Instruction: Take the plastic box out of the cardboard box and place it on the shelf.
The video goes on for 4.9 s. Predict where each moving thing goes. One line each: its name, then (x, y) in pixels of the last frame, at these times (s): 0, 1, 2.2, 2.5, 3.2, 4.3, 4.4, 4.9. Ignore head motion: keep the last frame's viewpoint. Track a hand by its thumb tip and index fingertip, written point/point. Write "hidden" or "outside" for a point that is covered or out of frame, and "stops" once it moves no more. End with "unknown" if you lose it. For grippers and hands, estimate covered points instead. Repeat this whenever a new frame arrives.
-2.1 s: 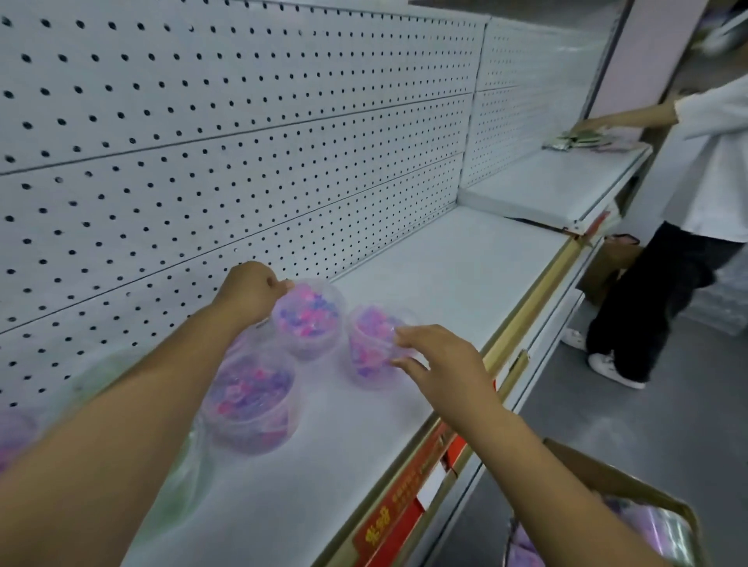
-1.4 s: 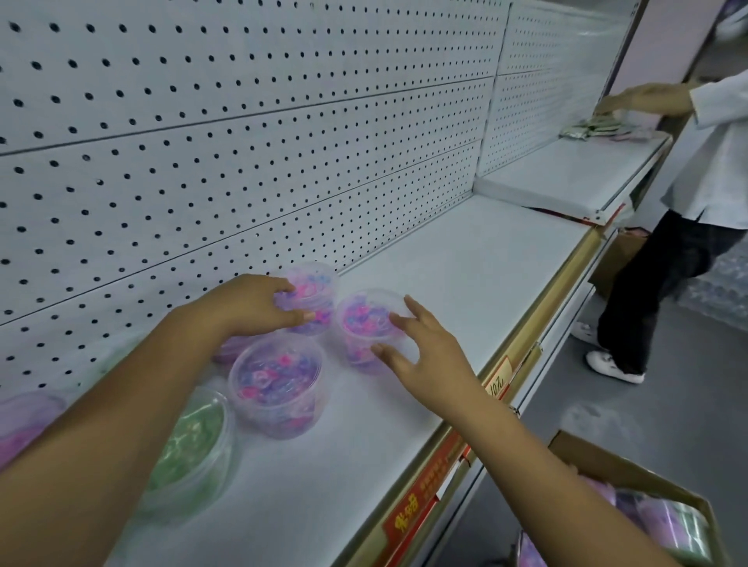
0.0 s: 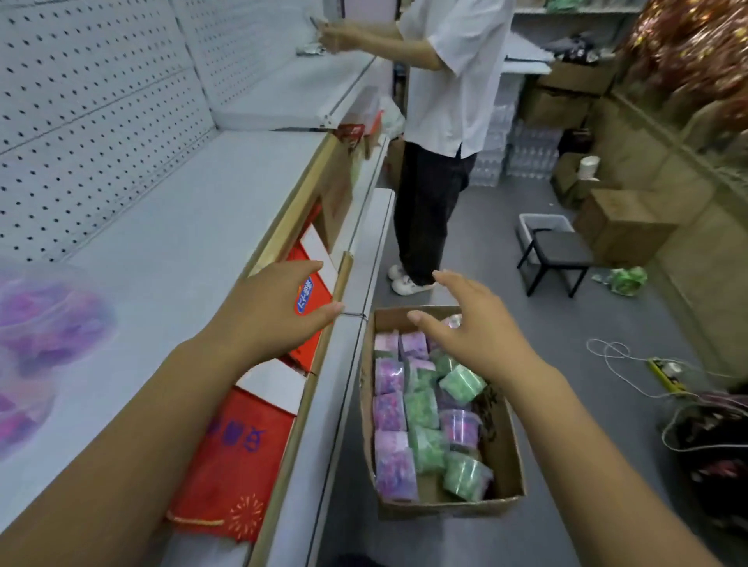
clear tub of green beads: (463, 383) (463, 383) (464, 374) (468, 371) (500, 439) outside outside outside
clear tub of green beads: (452, 325) (452, 325) (458, 329) (456, 320) (471, 370) (323, 478) (296, 471) (170, 375)
left hand: (345, 304)/(322, 258) (501, 369)/(471, 359) (468, 366)/(457, 371) (469, 364)/(459, 374) (503, 445)/(502, 454) outside outside outside
right hand: (413, 311)/(432, 266) (551, 347)/(539, 324) (460, 320)/(459, 321) (460, 310)/(462, 312) (480, 353)/(465, 352) (330, 445)/(320, 429) (305, 436)/(295, 419) (201, 336)/(202, 310)

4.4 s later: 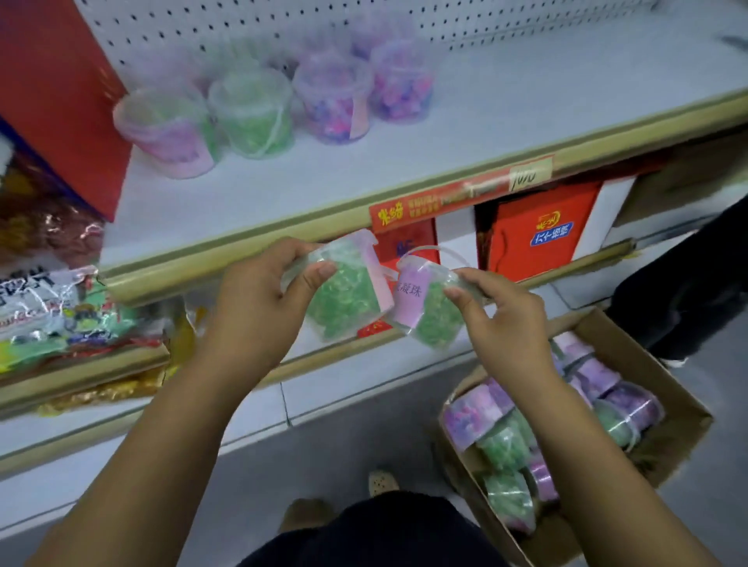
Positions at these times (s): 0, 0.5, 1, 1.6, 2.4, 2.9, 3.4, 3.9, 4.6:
clear tub of green beads: (346, 286) (292, 29) outside outside outside outside stops
clear tub of green beads: (428, 300) (439, 149) (395, 22) (221, 2) outside outside stops
left hand: (327, 258)/(323, 252) (308, 16)/(305, 26) outside (137, 16)/outside (146, 10)/outside (247, 103)/(241, 78) (394, 312)/(414, 272) (466, 403)/(474, 371) (506, 434)/(484, 425)
right hand: (453, 291)/(459, 274) (474, 137)/(492, 120) (420, 0)/outside (238, 2)/outside (219, 14)/outside (288, 96)/(314, 53) (467, 354)/(519, 328) (561, 504)/(596, 499) (538, 493)/(546, 497)

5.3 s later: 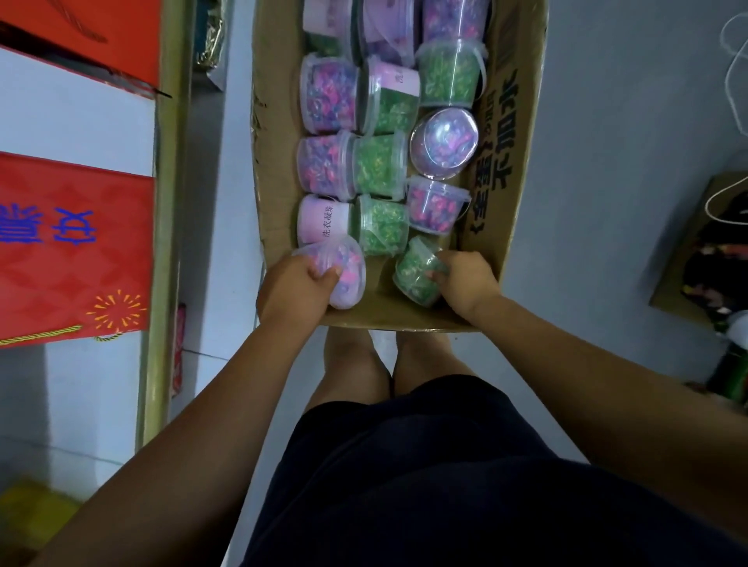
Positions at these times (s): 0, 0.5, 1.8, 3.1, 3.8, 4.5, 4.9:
clear tub of pink and purple beads: (334, 269) (311, 266) hidden hidden hidden hidden hidden
clear tub of green beads: (421, 271) (424, 250) hidden hidden hidden hidden hidden
left hand: (336, 264)/(318, 288) (274, 276)/(279, 312) unknown
right hand: (433, 272)/(433, 271) (451, 257)/(449, 233) unknown

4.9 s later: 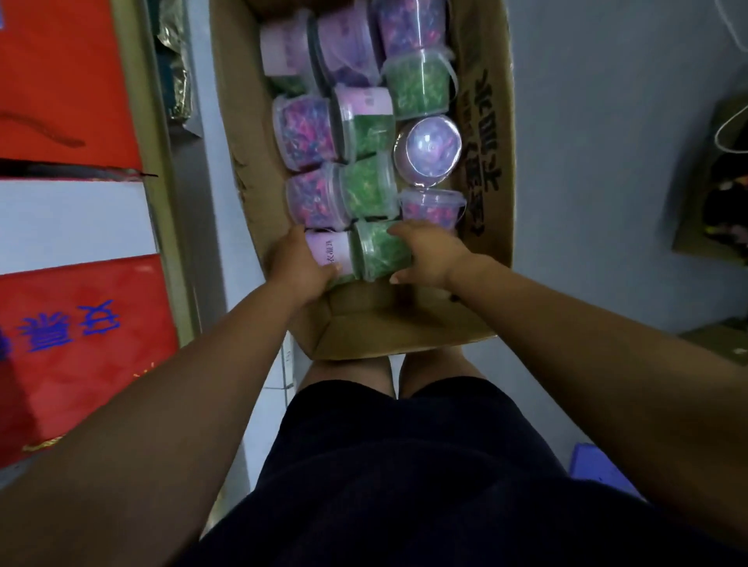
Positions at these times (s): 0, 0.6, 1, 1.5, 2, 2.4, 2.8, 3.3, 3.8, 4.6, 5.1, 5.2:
green bead tub with pink label: (332, 254) (343, 270) (343, 263) (305, 273) outside hidden hidden hidden hidden hidden hidden hidden
clear tub of green beads: (381, 249) (384, 270) (391, 278) (417, 255) (151, 201) hidden hidden hidden outside outside outside hidden
left hand: (341, 273)/(317, 237) (332, 269)/(318, 282) (326, 262)/(313, 265) (275, 306)/(270, 318) outside unknown
right hand: (394, 282)/(393, 228) (382, 302)/(378, 241) (389, 308)/(391, 248) (414, 313)/(437, 245) outside/(12, 351) unknown

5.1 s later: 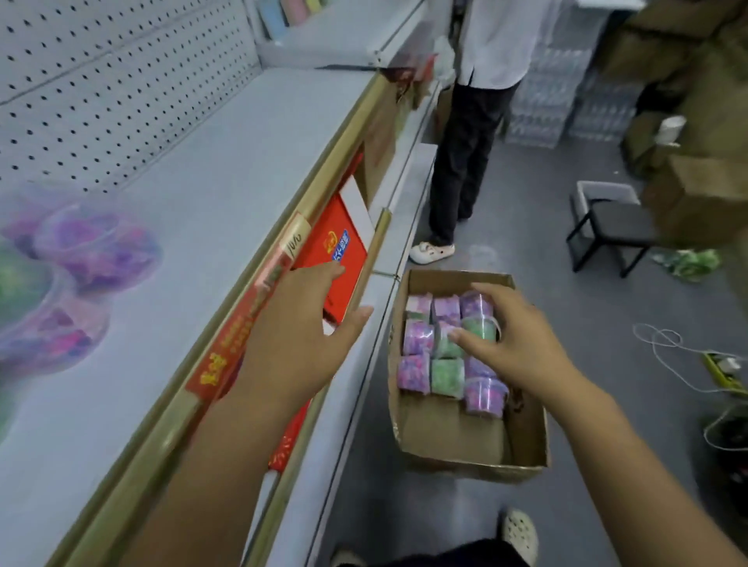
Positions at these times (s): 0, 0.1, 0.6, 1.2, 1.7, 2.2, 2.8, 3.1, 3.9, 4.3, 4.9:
clear tub of pink and purple beads: (485, 396) (485, 396) (485, 396) (485, 396) (483, 397) (483, 403) (496, 399) (501, 433) (497, 452) (491, 417) outside
clear tub of pink and purple beads: (479, 368) (479, 368) (479, 368) (479, 368) (481, 365) (480, 368) (491, 353) (495, 362) (487, 379) (462, 354) (424, 454)
left hand: (368, 310)/(343, 266) (406, 309)/(385, 270) (521, 331)/(499, 312) (503, 397)/(485, 405) (480, 391)/(478, 413) (472, 396)/(479, 409) (490, 398)/(501, 404) (497, 426)/(513, 440) (494, 452)/(508, 460) (501, 428)/(489, 432) outside
right hand: (451, 333)/(466, 287) (491, 345)/(505, 300) (594, 355)/(582, 317) (519, 363)/(513, 343) (480, 360)/(492, 345) (472, 362)/(488, 344) (492, 337)/(492, 333) (496, 347)/(495, 347) (491, 366)/(490, 365) (491, 344)/(462, 333) (502, 516)/(430, 452)

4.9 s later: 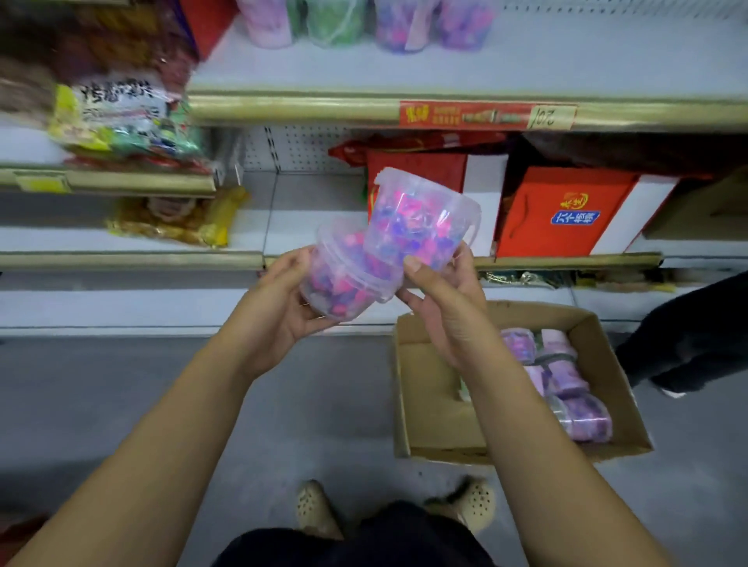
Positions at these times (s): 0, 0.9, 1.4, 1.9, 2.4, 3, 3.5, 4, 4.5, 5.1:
clear tub of pink and purple beads: (348, 271) outside outside outside outside outside outside outside hidden hidden
clear tub of pink and purple beads: (420, 222) outside outside outside outside outside outside outside outside hidden
left hand: (307, 254)/(325, 252) outside outside outside outside outside outside outside (511, 171)/(551, 133) (553, 382)/(559, 351)
right hand: (402, 270)/(422, 236) outside outside outside outside outside outside (499, 48)/(593, 20) (538, 246)/(629, 231) (610, 471)/(682, 466)

